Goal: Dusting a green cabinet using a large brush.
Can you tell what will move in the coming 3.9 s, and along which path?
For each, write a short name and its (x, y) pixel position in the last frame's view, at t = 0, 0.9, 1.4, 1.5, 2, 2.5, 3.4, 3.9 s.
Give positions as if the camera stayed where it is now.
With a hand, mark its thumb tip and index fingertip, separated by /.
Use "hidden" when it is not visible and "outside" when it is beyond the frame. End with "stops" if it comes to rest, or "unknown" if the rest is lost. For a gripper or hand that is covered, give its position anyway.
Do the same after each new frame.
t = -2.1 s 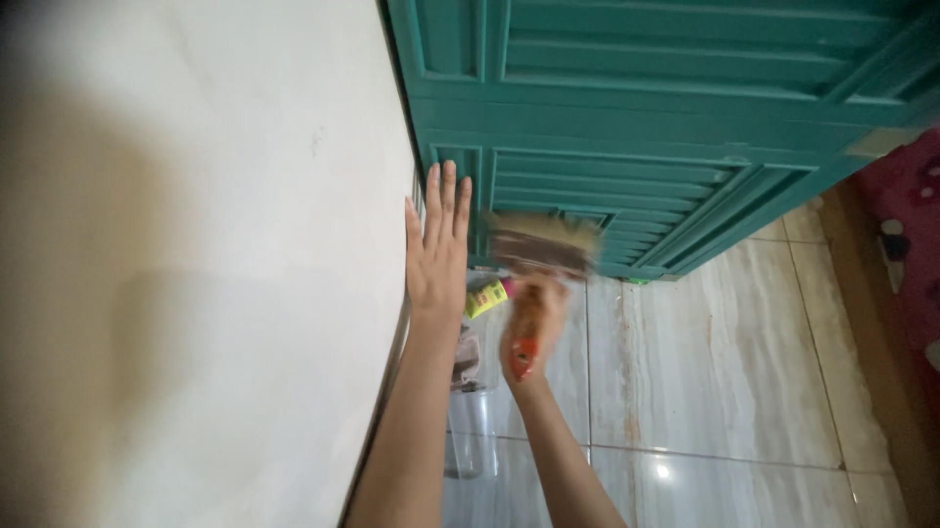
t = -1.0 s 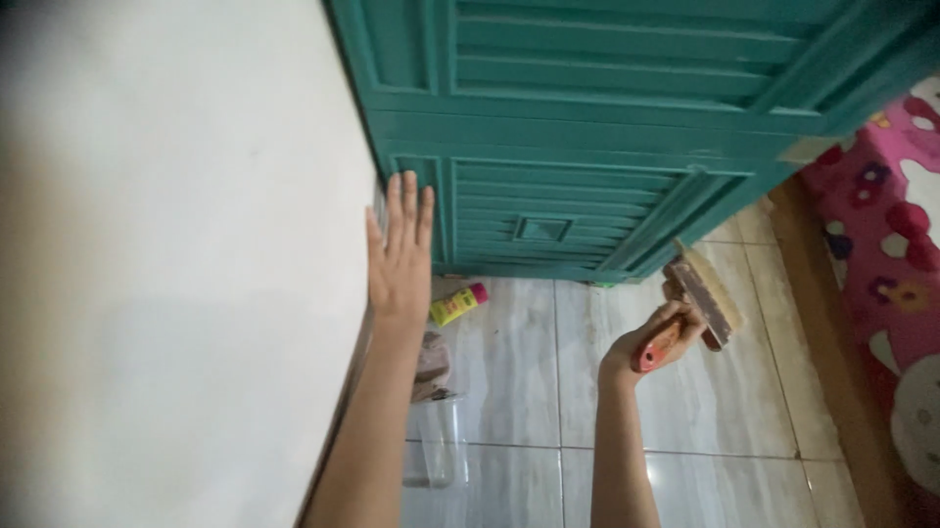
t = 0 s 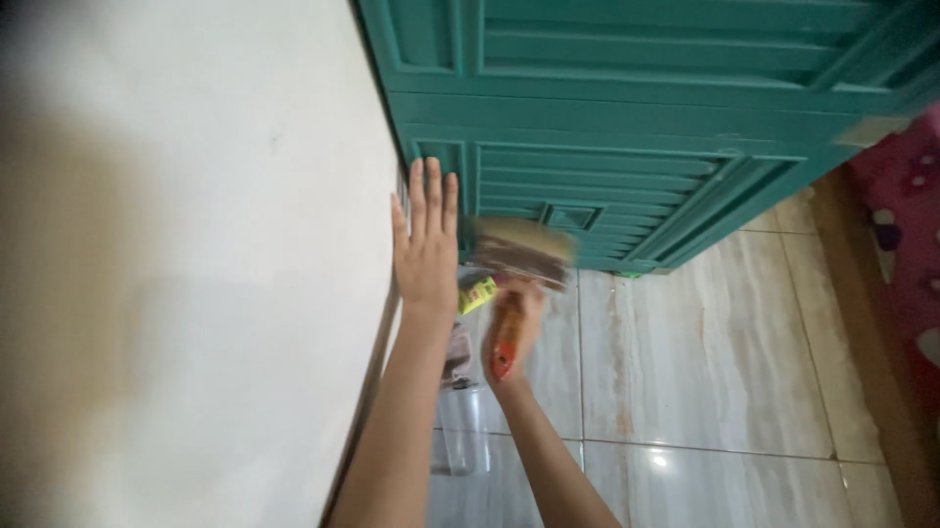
wide paintbrush with orange-red handle: (519, 279) (535, 281) (640, 271) (668, 300) (676, 358) (552, 297) (547, 300) (568, 287)
left hand: (431, 235)/(447, 171) (437, 232)/(443, 175) (430, 241)/(436, 193) (422, 256)/(425, 204) (421, 303)/(423, 247) (443, 268)/(468, 212) (434, 266)/(476, 210) (435, 262)/(474, 208)
right hand: (527, 290)/(517, 294) (520, 293)/(522, 288) (651, 251)/(646, 268) (672, 282)/(660, 305) (677, 356)/(668, 334) (553, 339)/(549, 326) (545, 337)/(543, 330) (561, 302)/(559, 297)

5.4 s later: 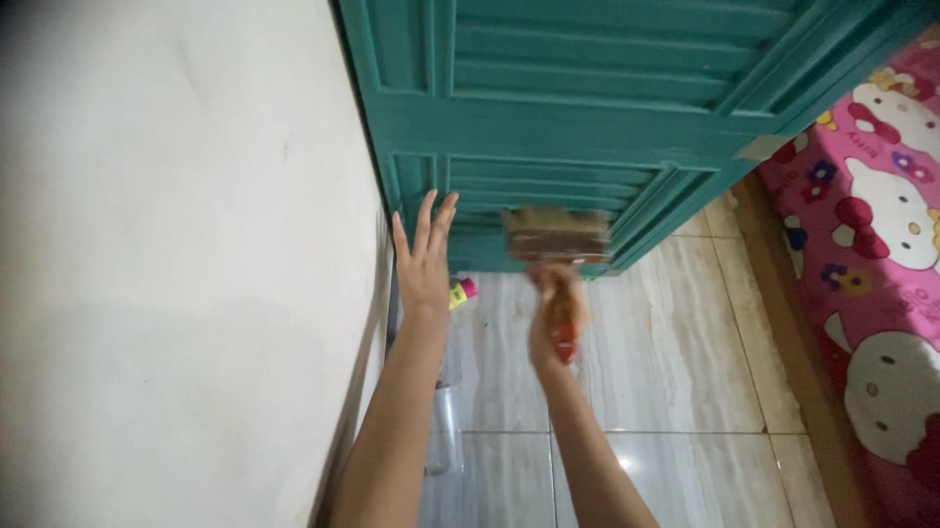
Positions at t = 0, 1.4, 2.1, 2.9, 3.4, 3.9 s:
wide paintbrush with orange-red handle: (560, 264) (543, 290) (565, 280) (546, 271) (609, 279) (504, 273)
right hand: (546, 277)/(546, 271) (540, 320)/(533, 311) (554, 288)/(554, 284) (538, 278)/(534, 277) (599, 284)/(600, 280) (502, 295)/(495, 285)

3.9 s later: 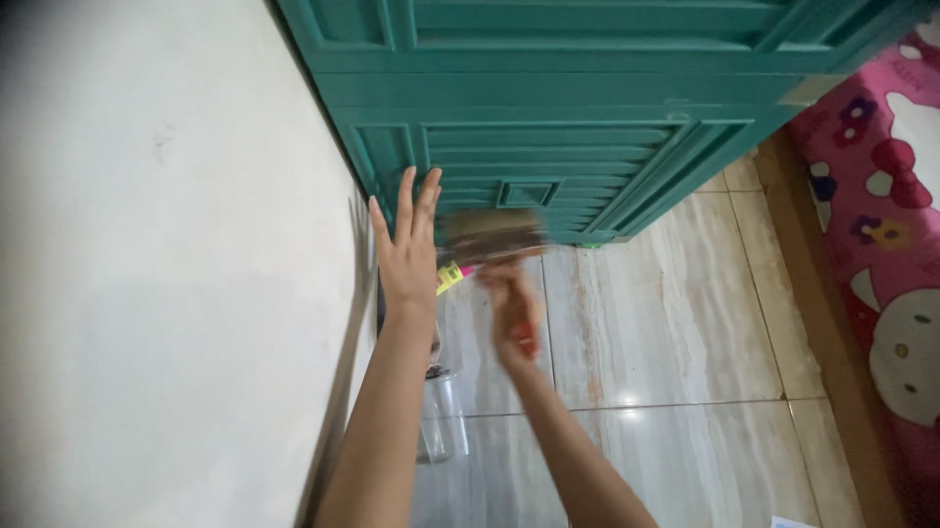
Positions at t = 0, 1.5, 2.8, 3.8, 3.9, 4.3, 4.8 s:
wide paintbrush with orange-red handle: (499, 261) (519, 261) (563, 257) (547, 259) (491, 262) (593, 262) (473, 267)
right hand: (498, 284)/(490, 274) (503, 277)/(500, 276) (539, 269)/(536, 261) (533, 268)/(532, 264) (491, 316)/(483, 275) (583, 270)/(581, 265) (483, 345)/(468, 296)

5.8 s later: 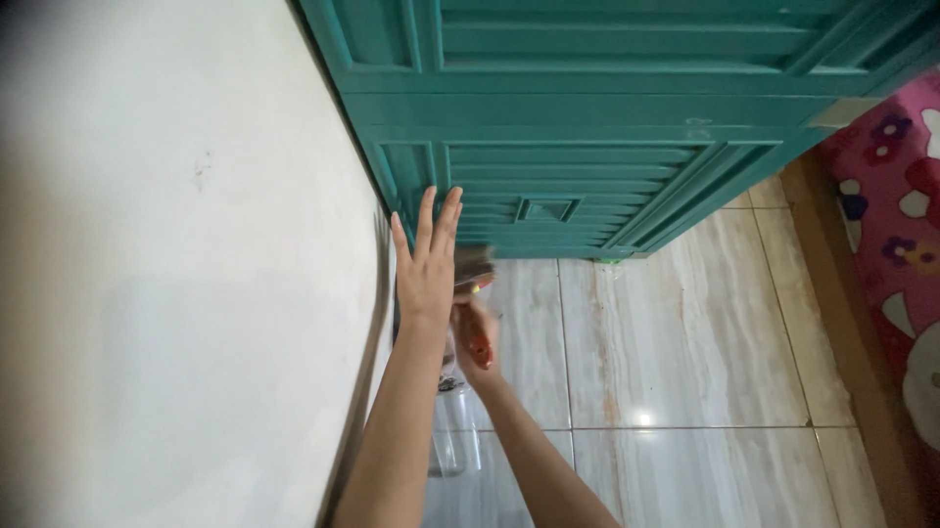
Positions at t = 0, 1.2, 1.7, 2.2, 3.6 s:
wide paintbrush with orange-red handle: (474, 290) (661, 291) (504, 280) (650, 284) outside
left hand: (417, 251)/(453, 198) (418, 252)/(449, 197) (428, 254)/(457, 201) (419, 253)/(452, 200) (526, 300)/(563, 238)
right hand: (459, 313)/(454, 301) (647, 295)/(648, 291) (490, 300)/(493, 301) (631, 291)/(633, 287) outside

